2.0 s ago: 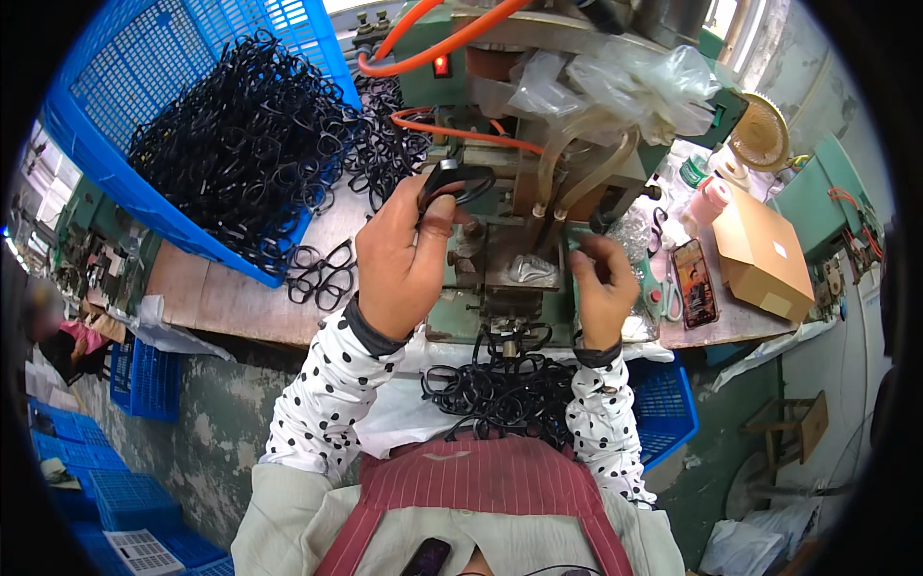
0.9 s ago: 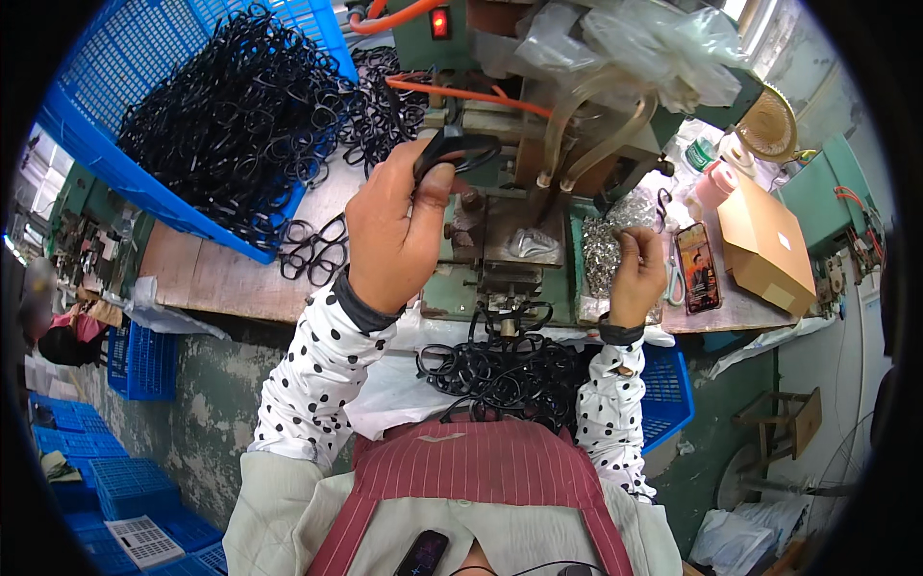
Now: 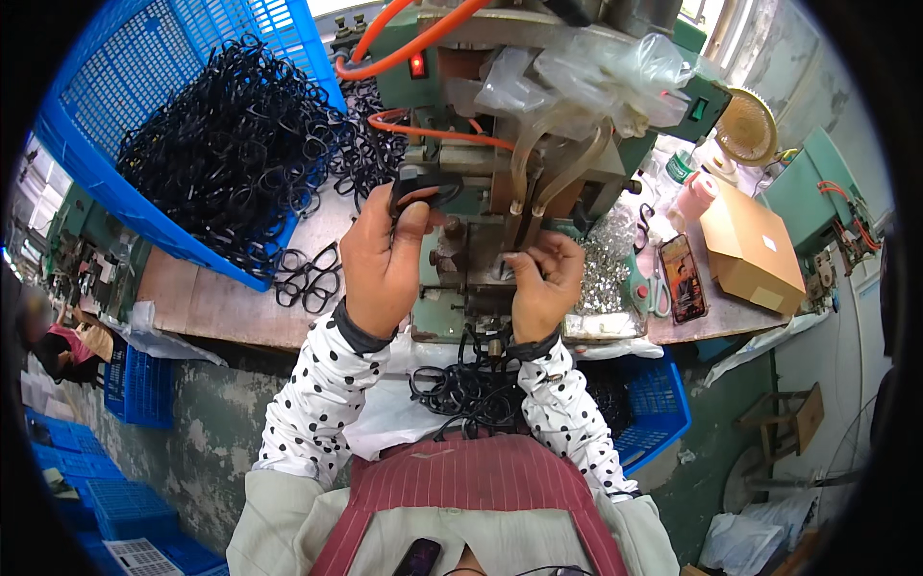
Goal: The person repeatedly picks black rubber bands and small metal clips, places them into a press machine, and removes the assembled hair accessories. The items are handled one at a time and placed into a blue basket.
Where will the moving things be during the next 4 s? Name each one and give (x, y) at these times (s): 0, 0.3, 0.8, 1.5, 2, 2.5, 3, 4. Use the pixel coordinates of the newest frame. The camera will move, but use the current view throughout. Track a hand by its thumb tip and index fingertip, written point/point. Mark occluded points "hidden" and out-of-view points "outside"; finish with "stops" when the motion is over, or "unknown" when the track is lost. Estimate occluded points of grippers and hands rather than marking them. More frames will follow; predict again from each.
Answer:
black eyeglass frame: (425, 193) (458, 294) (528, 331) (525, 329) (525, 329) (525, 329) hidden hidden
black eyeglass frame: hidden (360, 247) (360, 247) (360, 247) (362, 254) (502, 279) (452, 323) (525, 331)
left hand: (419, 202)/(428, 187) (459, 277)/(475, 250) (510, 345)/(551, 328) (365, 316)/(377, 305) (382, 258)/(375, 252) (509, 333)/(540, 314) (473, 314)/(493, 282) (478, 331)/(488, 304)
right hand: (514, 253)/(542, 236) (516, 251)/(541, 229) (615, 294)/(627, 287) (620, 280)/(622, 274) (605, 275)/(605, 270) (546, 263)/(556, 241) (522, 258)/(554, 228) (623, 277)/(626, 275)

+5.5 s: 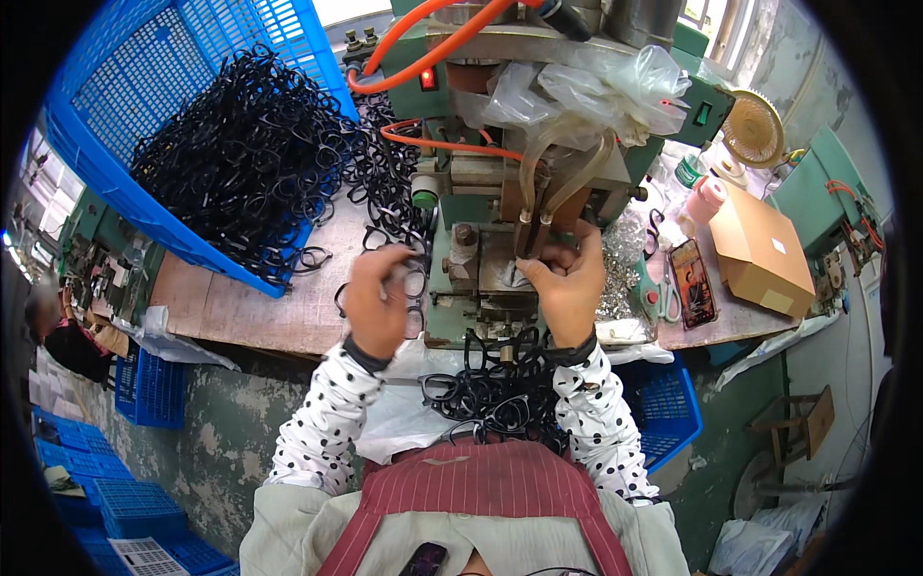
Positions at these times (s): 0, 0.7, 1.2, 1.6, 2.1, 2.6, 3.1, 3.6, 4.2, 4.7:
black eyeglass frame: (401, 274) (536, 337) (536, 341) (536, 341) (536, 341) hidden hidden hidden hidden hidden
black eyeglass frame: hidden (367, 254) (371, 251) (366, 242) (516, 280) (527, 353) (538, 335) stops
black eyeglass frame: hidden hidden hidden hidden (377, 230) (377, 230) (377, 230) (372, 227) (368, 225) (441, 271)
left hand: (402, 268)/(401, 252) (531, 354)/(555, 330) (379, 269)/(374, 264) (364, 252)/(356, 252) (524, 332)/(544, 308) (526, 366)/(554, 349) (526, 359)/(560, 341) (416, 256)/(410, 249) (369, 235)/(368, 240) (424, 277)/(423, 266)
right hand: (522, 260)/(555, 223) (613, 288)/(621, 286) (627, 281)/(631, 280) (627, 281)/(629, 278) (550, 274)/(561, 249) (528, 261)/(563, 224) (618, 298)/(630, 288) (621, 284)/(623, 279) (620, 284)/(623, 279) (550, 276)/(549, 255)

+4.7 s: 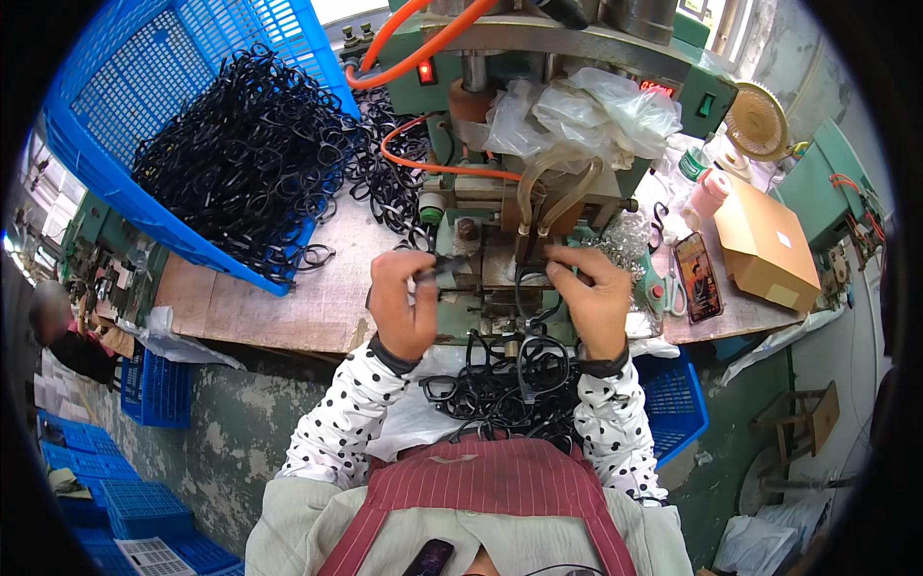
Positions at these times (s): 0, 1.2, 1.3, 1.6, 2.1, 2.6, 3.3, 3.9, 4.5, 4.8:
black eyeglass frame: (444, 266) (541, 332) (541, 332) (541, 332) (541, 332) (541, 332) hidden hidden hidden hidden
black eyeglass frame: hidden hidden hidden (395, 212) (437, 265) (515, 283) (543, 332) stops
small heap of black eyeglass frames: (505, 399) (505, 399) (505, 399) (505, 399) (505, 399) (505, 399) (505, 399) (528, 404) (586, 406) (586, 406)
left hand: (427, 273)/(427, 262) (451, 271)/(444, 249) (426, 232)/(414, 223) (411, 214)/(399, 229) (424, 272)/(426, 248) (530, 342)/(556, 320) (529, 354)/(565, 337) (463, 396)/(449, 399) (409, 279)/(402, 281) (394, 257)/(377, 260)
right hand: (554, 271)/(553, 249) (624, 276)/(627, 273) (626, 277)/(629, 274) (627, 279)/(631, 271) (593, 269)/(592, 256) (535, 264)/(563, 235) (624, 300)/(636, 291) (631, 270)/(634, 269) (622, 269)/(623, 263) (566, 268)/(570, 246)

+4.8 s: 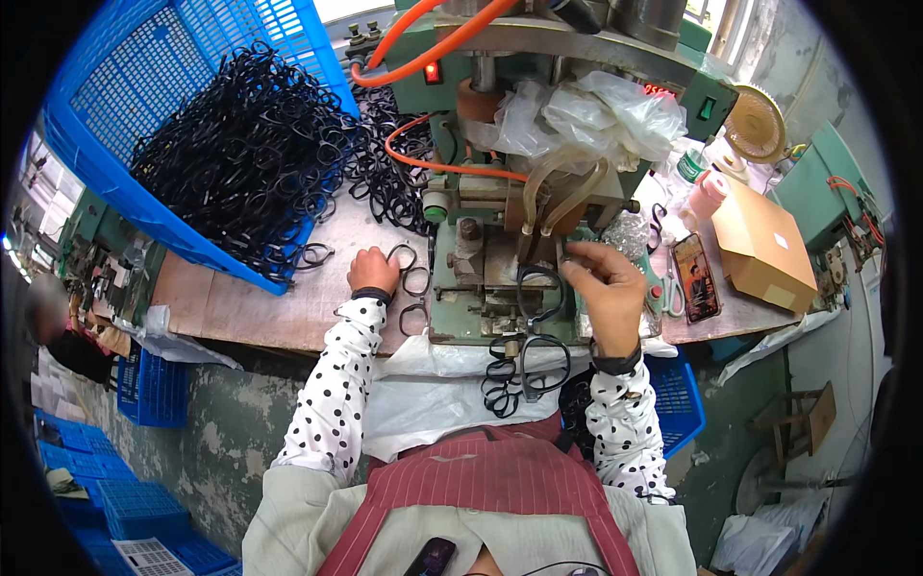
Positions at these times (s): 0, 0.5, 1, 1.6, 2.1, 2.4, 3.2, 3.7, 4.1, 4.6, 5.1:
black eyeglass frame: (392, 268) (432, 276) (543, 328) (540, 331) (540, 331) (540, 331) hidden hidden hidden hidden hidden
black eyeglass frame: (414, 301) (414, 301) (414, 301) (414, 301) (405, 297) (396, 277) (440, 210) (445, 183) (447, 192) (447, 180) (453, 184)
left hand: (394, 256)/(377, 259) (434, 276)/(434, 250) (538, 349)/(560, 321) (422, 294)/(427, 282) (403, 309)/(413, 300) (389, 271)/(386, 266) (434, 215)/(433, 206) (436, 197)/(439, 188) (436, 203)/(434, 194) (436, 200)/(440, 189) (439, 202)/(442, 191)
right hand: (568, 268)/(572, 247) (531, 257)/(562, 222) (615, 278)/(625, 265) (619, 276)/(621, 272) (623, 279)/(627, 271) (585, 276)/(586, 259) (599, 281)/(607, 273) (602, 261)/(607, 256) (531, 265)/(557, 245) (529, 256)/(564, 239) (531, 256)/(565, 239)

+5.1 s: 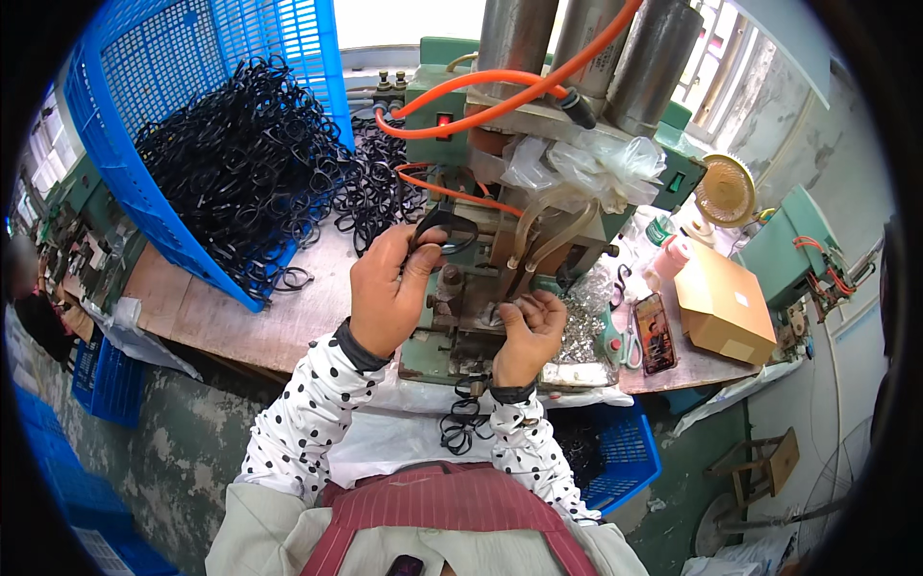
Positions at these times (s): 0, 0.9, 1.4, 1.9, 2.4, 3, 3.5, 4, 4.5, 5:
black eyeglass frame: (446, 232) (509, 368) stops
black eyeglass frame: hidden hidden hidden hidden hidden hidden hidden hidden (361, 316) (343, 293)
loose pile of black eyeglass frames: (378, 187) (378, 187) (378, 187) (419, 169) (408, 223) (368, 281) (355, 256) stops
left hand: (431, 247)/(434, 237) (492, 384)/(525, 370) (441, 291)/(439, 265) (418, 127)/(406, 134) (410, 187)/(409, 188) (388, 243)/(388, 240) (444, 485)/(447, 475) (384, 488)/(403, 483) (378, 317)/(370, 318) (355, 296)/(333, 266)
right hand: (502, 304)/(535, 291) (586, 340)/(597, 332) (593, 343)/(594, 339) (598, 351)/(603, 350) (601, 356)/(605, 356) (577, 329)/(581, 330) (581, 314)/(582, 313) (585, 321)/(587, 318) (578, 337)/(583, 330) (556, 320)/(558, 305)

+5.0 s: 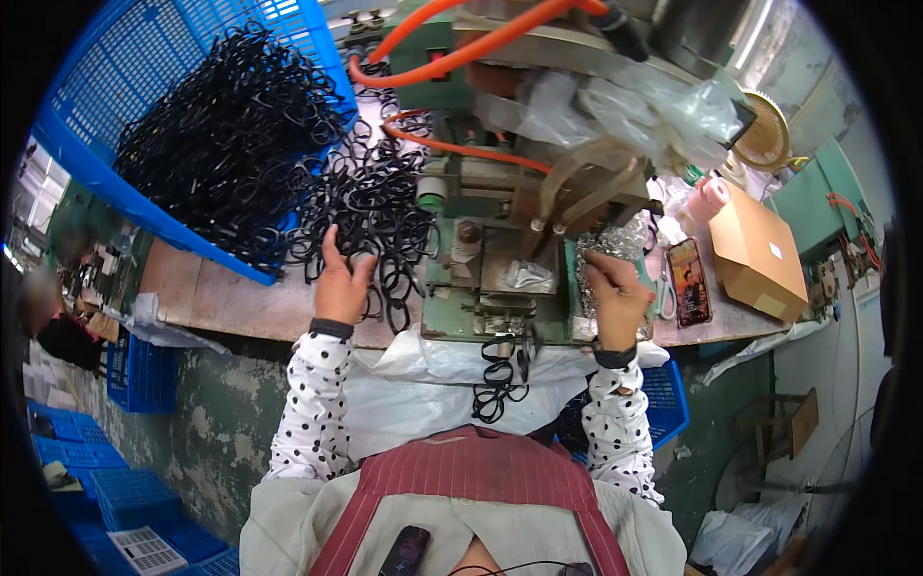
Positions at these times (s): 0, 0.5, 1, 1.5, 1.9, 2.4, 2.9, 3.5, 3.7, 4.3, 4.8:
black eyeglass frame: (355, 256) (431, 213) (526, 346) (535, 338) (537, 339) (537, 339) (537, 339) hidden hidden hidden hidden
black eyeglass frame: hidden hidden hidden hidden (394, 294) (394, 279) (369, 255) (408, 231) (426, 233) (539, 339) (549, 337)
left hand: (369, 256)/(341, 228) (429, 229)/(438, 206) (525, 332)/(534, 316) (529, 317)/(541, 308) (486, 338)/(492, 335) (393, 284)/(386, 275) (376, 261)/(367, 242) (419, 235)/(428, 209) (442, 231)/(448, 210) (533, 354)/(559, 335) (433, 212)/(422, 203)
right hand: (588, 272)/(590, 256) (530, 272)/(562, 236) (545, 260)/(578, 225) (605, 295)/(613, 286) (624, 283)/(625, 279) (623, 287)/(625, 280) (570, 280)/(575, 265) (523, 266)/(563, 227) (526, 260)/(570, 226) (620, 307)/(630, 299) (632, 278)/(632, 275)

